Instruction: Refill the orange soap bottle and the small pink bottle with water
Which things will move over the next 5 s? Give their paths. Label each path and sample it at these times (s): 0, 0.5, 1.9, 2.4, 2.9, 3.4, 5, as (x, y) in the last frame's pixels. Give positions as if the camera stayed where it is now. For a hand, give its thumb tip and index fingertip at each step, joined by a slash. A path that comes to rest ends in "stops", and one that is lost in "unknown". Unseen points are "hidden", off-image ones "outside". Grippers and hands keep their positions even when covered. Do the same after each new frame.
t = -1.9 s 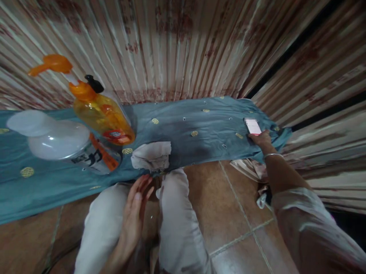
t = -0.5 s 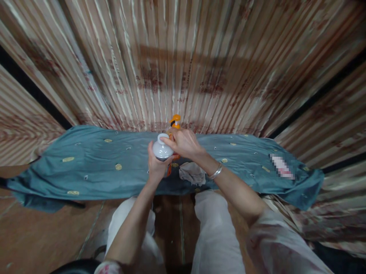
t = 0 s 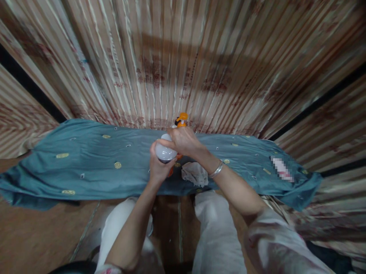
right hand: (156, 139)/(170, 137) (166, 144)/(167, 140) (161, 142)/(167, 135) (164, 147)/(168, 137) (161, 143)/(167, 135) (163, 141)/(167, 135) (158, 139)/(161, 132)

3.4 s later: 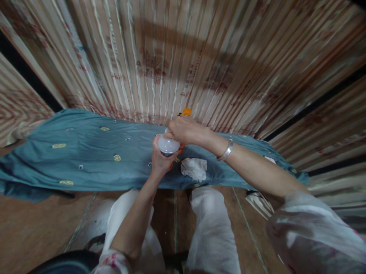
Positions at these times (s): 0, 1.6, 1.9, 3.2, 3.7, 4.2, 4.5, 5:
white bottle cap: (168, 131) hidden hidden (170, 128) (190, 157) (170, 171) (160, 177) (153, 173)
left hand: (179, 151)/(159, 135) (178, 150)/(159, 134) (178, 151)/(159, 134) (180, 151)/(159, 135) (180, 152)/(160, 135) (179, 152)/(154, 132) (165, 159)/(149, 142) (155, 175)/(154, 170)
right hand: (166, 135)/(169, 129) (161, 132)/(164, 125) (165, 136)/(164, 129) (172, 132)/(167, 126) (187, 162)/(185, 155) (158, 185)/(159, 178) (156, 181)/(160, 170) (153, 182)/(156, 167)

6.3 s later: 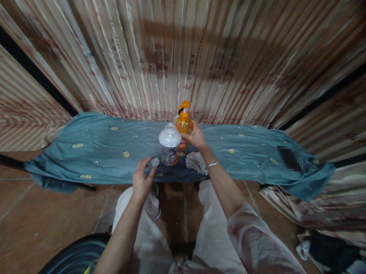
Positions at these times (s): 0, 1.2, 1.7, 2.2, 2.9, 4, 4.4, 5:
orange soap bottle: (183, 131) (207, 139) hidden hidden (207, 140) stops
orange pump dispenser: (185, 110) (223, 120) (221, 118) stops
right hand: (178, 135)/(187, 120) (208, 134)/(216, 124) (209, 124)/(208, 125) (210, 125)/(213, 123) (214, 119)/(219, 123) (209, 126)/(215, 122) stops

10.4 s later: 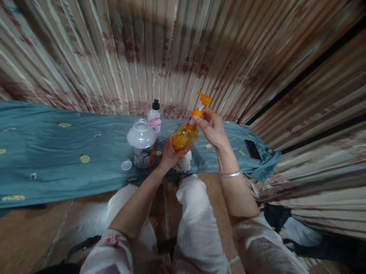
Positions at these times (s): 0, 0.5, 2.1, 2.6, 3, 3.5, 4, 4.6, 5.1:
orange soap bottle: (185, 137) (185, 137) (185, 142) (185, 143) (185, 142) (183, 142) (183, 143) stops
orange pump dispenser: (201, 107) (238, 73) (181, 131) (179, 134) (182, 132) (186, 129) stops
right hand: (192, 116)/(193, 115) (219, 89)/(220, 85) (185, 128)/(180, 127) (183, 131)/(181, 130) unknown

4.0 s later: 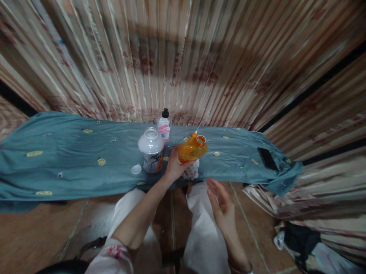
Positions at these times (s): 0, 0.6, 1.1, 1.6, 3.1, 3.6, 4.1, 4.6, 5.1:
large clear plastic water bottle: (152, 151) (152, 151) (152, 151) (152, 151) (153, 149) (159, 151) (227, 175) (223, 166) (226, 164)
right hand: (209, 191)/(209, 181) (197, 178)/(207, 163) (192, 167)/(216, 150) (191, 165)/(215, 150) (142, 157)/(159, 143) (143, 162)/(158, 139) (222, 174)/(224, 161) (216, 168)/(223, 147) (219, 168)/(225, 146)

